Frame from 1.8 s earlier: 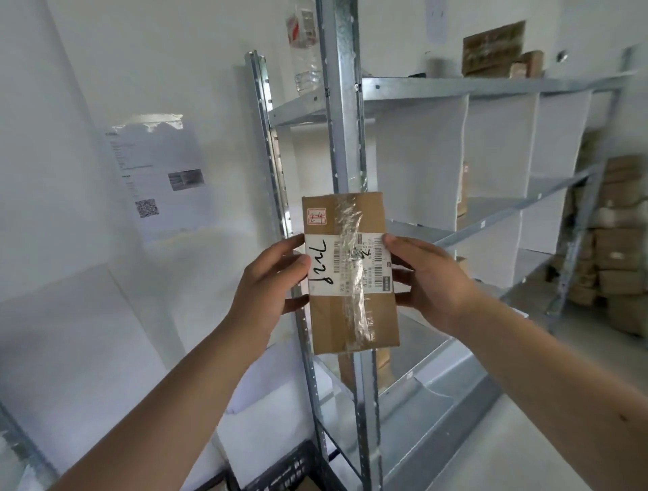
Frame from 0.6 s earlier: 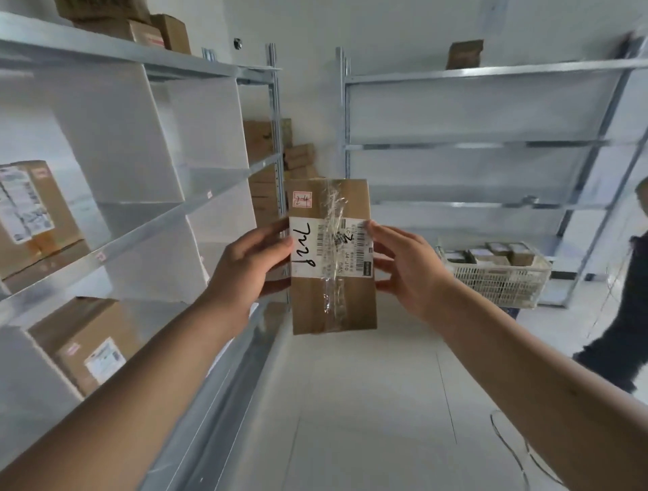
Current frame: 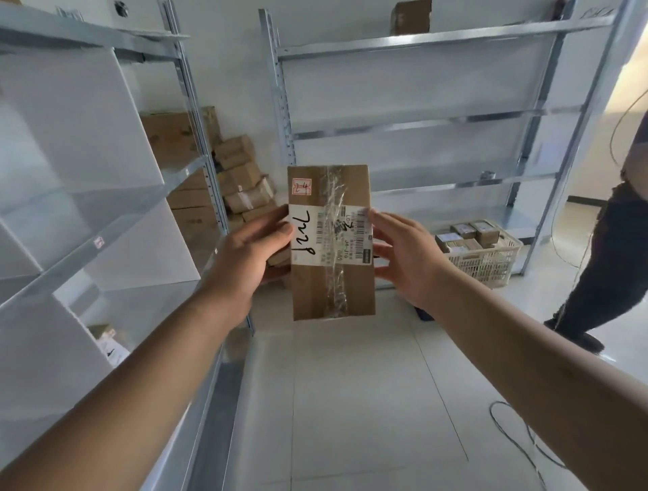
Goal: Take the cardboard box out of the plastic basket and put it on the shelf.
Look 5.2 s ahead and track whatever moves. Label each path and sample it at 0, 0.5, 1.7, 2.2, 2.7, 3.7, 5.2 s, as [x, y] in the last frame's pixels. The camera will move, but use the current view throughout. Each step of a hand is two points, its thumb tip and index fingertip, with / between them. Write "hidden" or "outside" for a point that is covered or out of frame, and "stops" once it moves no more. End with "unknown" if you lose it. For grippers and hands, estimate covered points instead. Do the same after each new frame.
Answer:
taped cardboard box with handwritten label: [331, 242] [340, 188] [280, 170] [248, 183] [221, 205] [199, 235] [168, 238]
left hand: [291, 226]/[296, 208] [316, 182]/[318, 173] [265, 174]/[263, 169] [236, 192]/[229, 190] [219, 217]/[201, 215] [210, 253]/[196, 249] [182, 253]/[164, 259]
right hand: [367, 212]/[353, 221] [360, 174]/[352, 180] [289, 165]/[285, 168] [246, 180]/[242, 184] [220, 212]/[209, 210] [212, 246]/[198, 240] [186, 253]/[176, 244]

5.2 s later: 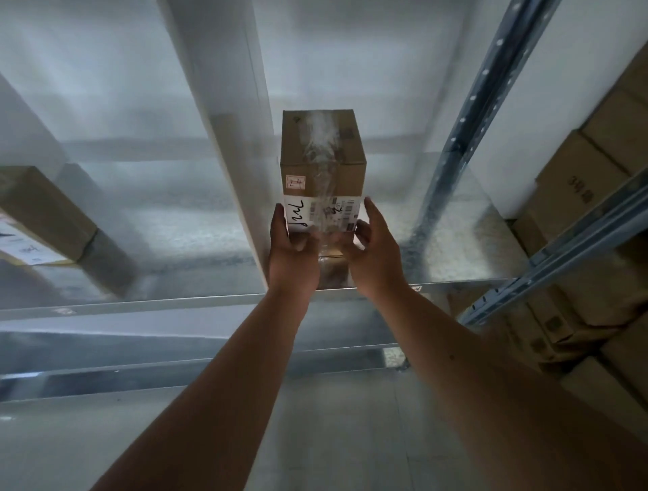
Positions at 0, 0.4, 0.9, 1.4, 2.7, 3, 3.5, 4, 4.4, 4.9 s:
left hand: [318, 228]/[289, 202] [309, 329]/[304, 305] outside unknown
right hand: [330, 234]/[361, 200] [339, 325]/[342, 301] outside unknown

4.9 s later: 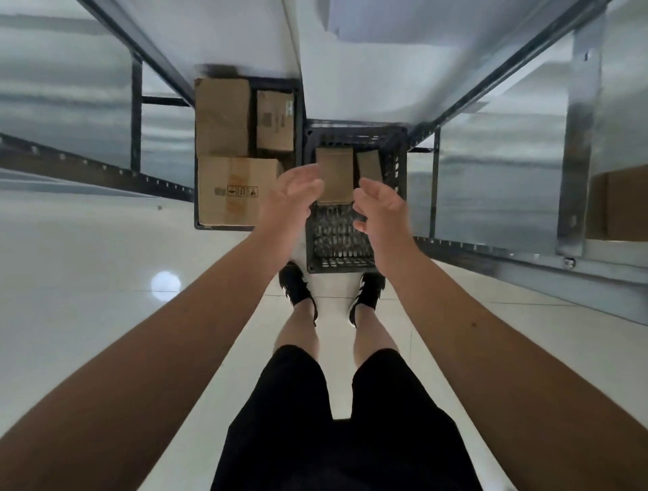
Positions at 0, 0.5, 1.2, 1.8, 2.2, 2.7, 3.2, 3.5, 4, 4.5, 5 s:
wide cardboard box with shipping label: [334, 175] [334, 175] [334, 173] [333, 174] [343, 176] [343, 142] [379, 71] outside hidden hidden hidden
left hand: [323, 181]/[322, 167] [339, 189]/[334, 182] [333, 185]/[319, 176] [331, 182]/[315, 177] [341, 184]/[321, 179] [333, 157]/[321, 138] [358, 109]/[325, 51] [367, 22]/outside unknown
right hand: [355, 190]/[357, 181] [355, 187]/[358, 182] [346, 182]/[355, 176] [335, 181]/[351, 175] [344, 181]/[364, 171] [363, 148]/[377, 128] [431, 107]/[473, 58] [616, 21]/outside unknown

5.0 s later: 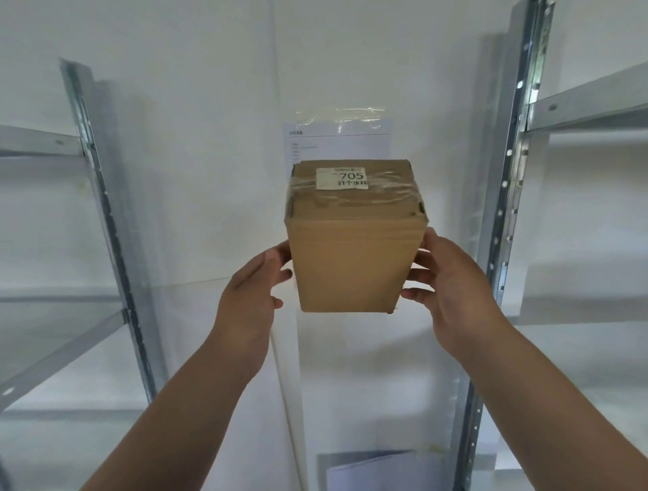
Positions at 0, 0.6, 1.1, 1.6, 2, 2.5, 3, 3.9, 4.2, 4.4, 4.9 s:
wide cardboard box with shipping label: [354, 235] [353, 260] [355, 246] [368, 265] [386, 309] [426, 385] outside outside outside outside outside
left hand: [274, 251]/[293, 244] [281, 282]/[290, 247] [284, 246]/[307, 237] [299, 269]/[319, 251] [310, 311]/[327, 297] [336, 404]/[354, 389] unknown
right hand: [425, 232]/[402, 244] [420, 246]/[399, 250] [437, 242]/[413, 244] [438, 250]/[417, 245] [448, 307]/[427, 302] [525, 435]/[489, 404] unknown

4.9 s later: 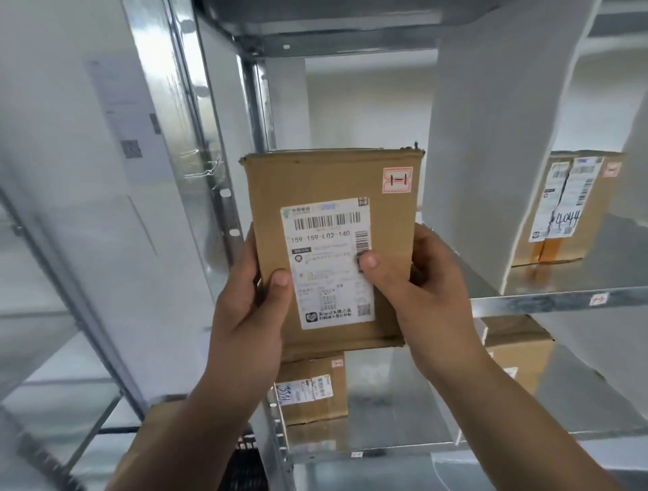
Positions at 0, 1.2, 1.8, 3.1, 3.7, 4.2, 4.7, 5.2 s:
wide cardboard box with shipping label: [334, 251] [302, 220] [297, 213] [315, 225] [315, 225] hidden hidden hidden
left hand: [284, 275]/[280, 228] [261, 233]/[253, 212] [260, 230]/[254, 210] [192, 399]/[189, 378] [69, 471]/[74, 452] [137, 425]/[143, 414] [192, 415]/[196, 408] [211, 430]/[215, 428]
right hand: [368, 261]/[382, 227] [313, 223]/[336, 204] [315, 223]/[335, 202] [207, 398]/[209, 371] [99, 465]/[102, 449] [149, 436]/[152, 431] [201, 424]/[206, 421] [220, 430]/[227, 431]

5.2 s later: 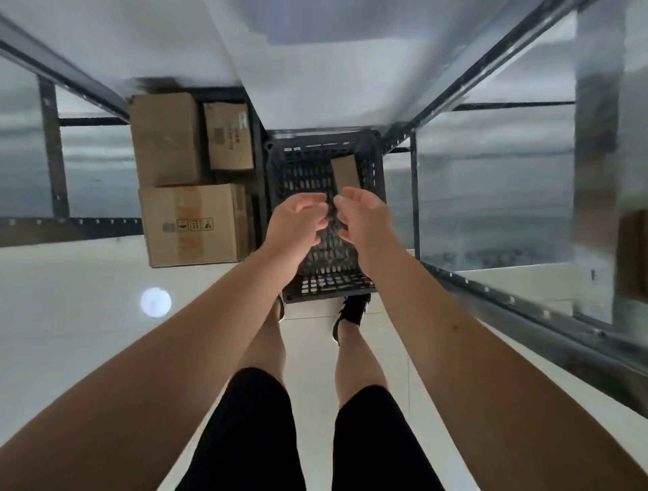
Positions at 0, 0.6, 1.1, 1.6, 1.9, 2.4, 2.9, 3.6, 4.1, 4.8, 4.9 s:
narrow cardboard box: [345, 175] [345, 175] [346, 181] [342, 186] [338, 199] [327, 204] [325, 181] [317, 240] hidden hidden hidden
left hand: [325, 204]/[327, 197] [321, 221]/[324, 219] [332, 204]/[334, 205] [334, 182]/[340, 188] [329, 188]/[332, 197] [316, 201]/[316, 201] [311, 192]/[302, 180] [184, 467]/[198, 408] unknown
right hand: [335, 199]/[340, 191] [338, 211]/[349, 206] [340, 202]/[355, 191] [338, 195]/[351, 189] [333, 198]/[344, 198] [329, 200]/[336, 199] [333, 191]/[334, 173] outside/[373, 334] unknown

